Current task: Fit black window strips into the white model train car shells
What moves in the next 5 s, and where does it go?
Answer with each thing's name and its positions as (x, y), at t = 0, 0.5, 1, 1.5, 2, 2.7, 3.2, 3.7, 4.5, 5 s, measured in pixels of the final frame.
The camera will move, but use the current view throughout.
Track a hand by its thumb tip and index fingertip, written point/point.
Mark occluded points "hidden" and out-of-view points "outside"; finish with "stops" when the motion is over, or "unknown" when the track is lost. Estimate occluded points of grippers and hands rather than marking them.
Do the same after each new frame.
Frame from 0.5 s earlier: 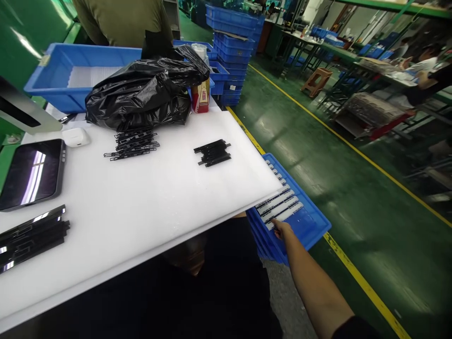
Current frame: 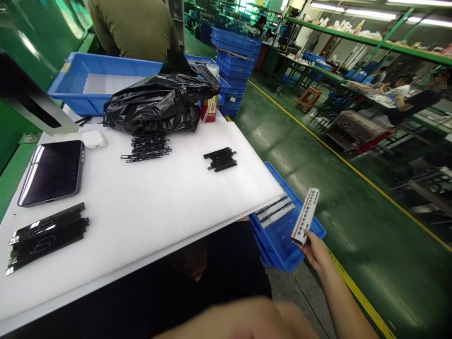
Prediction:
white model train car shell: (305, 216) (232, 219) (189, 198) (183, 200) (174, 197) (177, 195) (179, 196) (180, 197) (185, 200) (187, 200)
black slotted window frame strip: hidden hidden hidden (154, 142) (129, 180) (138, 208) (139, 208) (137, 210) (145, 220) (152, 221)
right hand: (302, 227)/(298, 226) (279, 214)/(258, 214) (161, 145)/(159, 142) (160, 141)/(160, 144) (142, 174)/(148, 177) (160, 207)/(150, 205) (159, 207)/(151, 206) (157, 205)/(149, 206) (156, 211)/(155, 203) (170, 212)/(164, 204)

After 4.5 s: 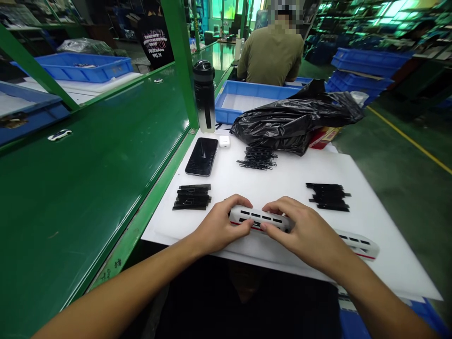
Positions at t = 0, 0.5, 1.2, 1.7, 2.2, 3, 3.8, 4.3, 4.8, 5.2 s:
white model train car shell: (300, 229) (303, 229) (297, 222) (293, 229) (288, 217) (295, 220) (296, 222) stops
black slotted window frame strip: hidden hidden hidden (265, 161) (258, 205) (255, 214) (259, 216) (257, 220) (256, 218) (256, 216)
left hand: (253, 221)/(252, 210) (246, 226)/(255, 212) (245, 198)/(249, 200) (243, 212)/(251, 204) (240, 205)/(251, 203) (239, 208)/(251, 208) (245, 212)/(251, 210) (248, 218)/(252, 216) (249, 213)/(253, 212) (249, 209)/(253, 210)
right hand: (267, 222)/(264, 212) (277, 229)/(270, 217) (267, 222)/(274, 214) (271, 160)/(267, 160) (280, 209)/(270, 206) (274, 221)/(263, 213) (267, 221)/(260, 212) (269, 222)/(265, 220) (272, 228)/(264, 216) (274, 229)/(262, 213)

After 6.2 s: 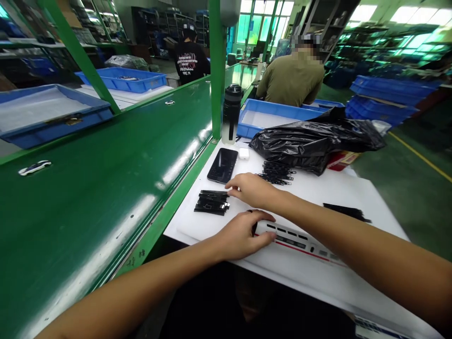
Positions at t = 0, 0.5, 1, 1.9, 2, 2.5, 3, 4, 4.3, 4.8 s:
white model train car shell: (307, 244) (307, 243) (316, 241) (322, 243) (323, 243) (324, 247) (328, 250) (325, 254) (327, 257) (323, 255)
black slotted window frame strip: (290, 241) (290, 241) (284, 231) hidden hidden hidden hidden hidden hidden hidden
glossy black window strip: (214, 192) (216, 188) (291, 226) (285, 234) (287, 236) (284, 240) (284, 243) (283, 249) hidden hidden
left hand: (276, 235)/(277, 222) (276, 234)/(278, 221) (267, 218)/(275, 217) (272, 226)/(272, 220) (272, 228)/(273, 220) (274, 235)/(278, 222) (265, 237)/(281, 224) (272, 245)/(282, 231) (276, 251)/(282, 233) (275, 245)/(280, 224)
right hand: (230, 192)/(226, 190) (229, 189)/(229, 192) (307, 230)/(308, 229) (299, 242)/(296, 242) (298, 242)/(295, 234) (297, 241)/(291, 228) (304, 247)/(296, 233) (301, 253)/(289, 234) (294, 255)/(286, 234) (301, 256)/(296, 239)

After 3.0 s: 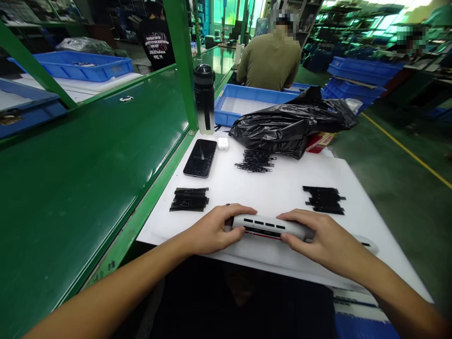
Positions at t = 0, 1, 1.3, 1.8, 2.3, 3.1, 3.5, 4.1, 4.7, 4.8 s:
glossy black window strip: hidden hidden hidden hidden (320, 189) (305, 192) (252, 222) (258, 228) (253, 231) (253, 232)
left hand: (244, 229)/(259, 214) (251, 236)/(260, 220) (255, 242)/(260, 222) (254, 235)/(258, 213) (252, 227)/(248, 215) (245, 209)/(249, 216) (243, 209)/(250, 217) (246, 223)/(247, 221) (254, 231)/(248, 230) (256, 232)/(250, 231)
right hand: (283, 233)/(275, 220) (280, 239)/(268, 222) (273, 242)/(265, 223) (280, 242)/(275, 226) (323, 186)/(317, 184) (316, 202)/(308, 196) (268, 228)/(257, 224) (269, 226)/(270, 232) (263, 233)/(271, 241) (266, 233)/(270, 239)

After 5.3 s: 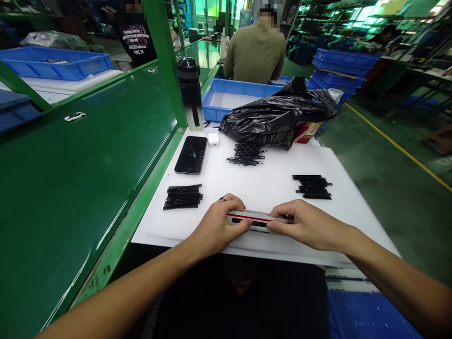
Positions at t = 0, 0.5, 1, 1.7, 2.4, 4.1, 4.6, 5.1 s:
white model train car shell: hidden hidden hidden hidden hidden (366, 288) (378, 297) (436, 247)
glossy black window strip: (253, 224) (252, 221) (252, 219) (245, 212) (255, 211) hidden hidden hidden
left hand: (250, 220)/(244, 222) (239, 217)/(252, 215) (238, 214)/(251, 201) (236, 203)/(248, 207) (248, 212)/(251, 203) unknown
right hand: (268, 224)/(275, 234) (270, 224)/(274, 231) (267, 221)/(273, 227) (267, 227)/(253, 213) (278, 228)/(269, 212) (347, 282)/(346, 280) (367, 285)/(365, 284) outside

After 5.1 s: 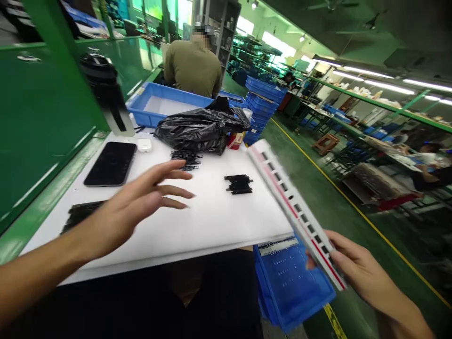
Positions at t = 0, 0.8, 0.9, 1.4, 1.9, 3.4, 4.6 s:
white model train car shell: (297, 213) (207, 214) (206, 212) (205, 212) (206, 210) (207, 206) (209, 211)
black slotted window frame strip: hidden (189, 168) (189, 169) (192, 176) (194, 168) (177, 210) (175, 218)
left hand: (160, 186)/(184, 166) (169, 204)/(172, 202) (169, 205)/(172, 202) (169, 205)/(172, 203) (164, 202)/(173, 201) (161, 200)/(173, 199) (170, 216)/(171, 208)
right hand: (326, 251)/(307, 237) (193, 169)/(192, 170) (194, 167)/(193, 170) (193, 172)/(197, 173) (197, 170)/(197, 176) (191, 208)/(193, 212) (184, 215)/(190, 207)

